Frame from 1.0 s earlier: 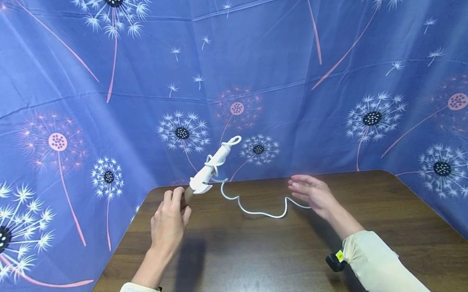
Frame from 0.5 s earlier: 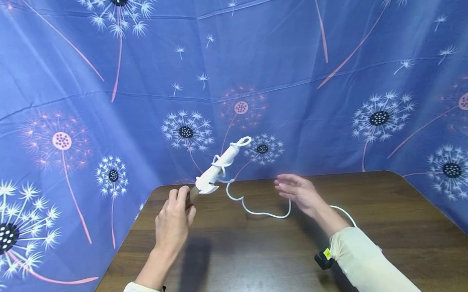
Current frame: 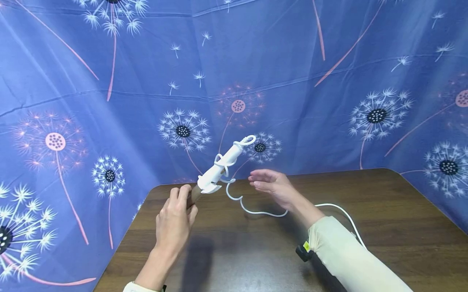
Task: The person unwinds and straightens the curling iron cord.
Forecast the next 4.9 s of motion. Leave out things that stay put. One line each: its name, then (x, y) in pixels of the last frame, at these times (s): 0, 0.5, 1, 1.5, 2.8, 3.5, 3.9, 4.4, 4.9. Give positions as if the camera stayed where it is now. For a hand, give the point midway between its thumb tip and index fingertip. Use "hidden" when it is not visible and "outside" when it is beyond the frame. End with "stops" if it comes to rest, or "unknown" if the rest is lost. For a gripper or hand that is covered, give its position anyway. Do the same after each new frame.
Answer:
white curling iron with cord: (209, 178) (215, 178) (214, 179) (217, 189) (194, 183) (211, 202) (197, 189) (196, 185) (194, 183)
left hand: (195, 200) (200, 199) (199, 199) (200, 206) (183, 207) (190, 210) (183, 214) (186, 206) (184, 202)
right hand: (258, 180) (242, 181) (244, 180) (257, 167) (286, 150) (299, 130) (312, 127) (305, 146) (293, 165)

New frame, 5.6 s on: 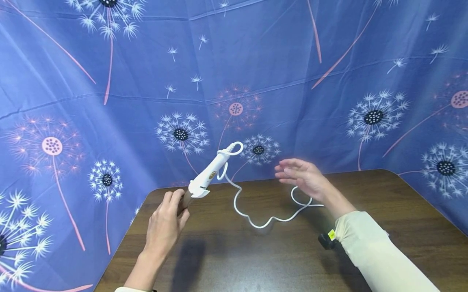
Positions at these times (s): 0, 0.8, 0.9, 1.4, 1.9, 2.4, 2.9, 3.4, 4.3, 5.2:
white curling iron with cord: (199, 185) (204, 188) (205, 188) (210, 189) (211, 189) (212, 189) (216, 197) (215, 204) (188, 198) (185, 220)
left hand: (188, 204) (191, 206) (191, 207) (196, 207) (198, 207) (199, 208) (201, 214) (196, 220) (184, 225) (183, 251)
right hand: (288, 169) (268, 177) (266, 178) (252, 184) (246, 189) (244, 192) (255, 176) (273, 156) (273, 175) (263, 197)

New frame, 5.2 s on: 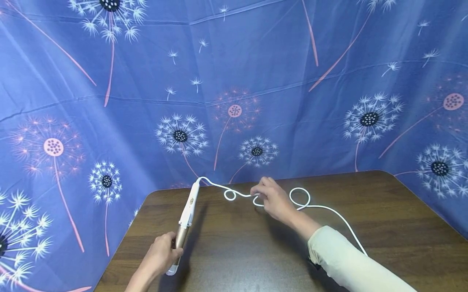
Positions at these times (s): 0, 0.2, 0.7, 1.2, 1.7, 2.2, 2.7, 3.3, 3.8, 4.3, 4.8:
white curling iron with cord: (185, 221) (185, 222) (184, 220) (179, 223) (177, 225) (176, 228) (176, 229) (175, 231) (177, 232) stops
left hand: (183, 251) (183, 253) (184, 250) (180, 252) (176, 256) (175, 257) (173, 260) (170, 262) (169, 261) (173, 260) (177, 254)
right hand: (261, 197) (258, 202) (255, 205) (266, 207) (284, 203) (307, 204) (320, 215) (328, 218) (333, 220) (341, 223) (354, 227)

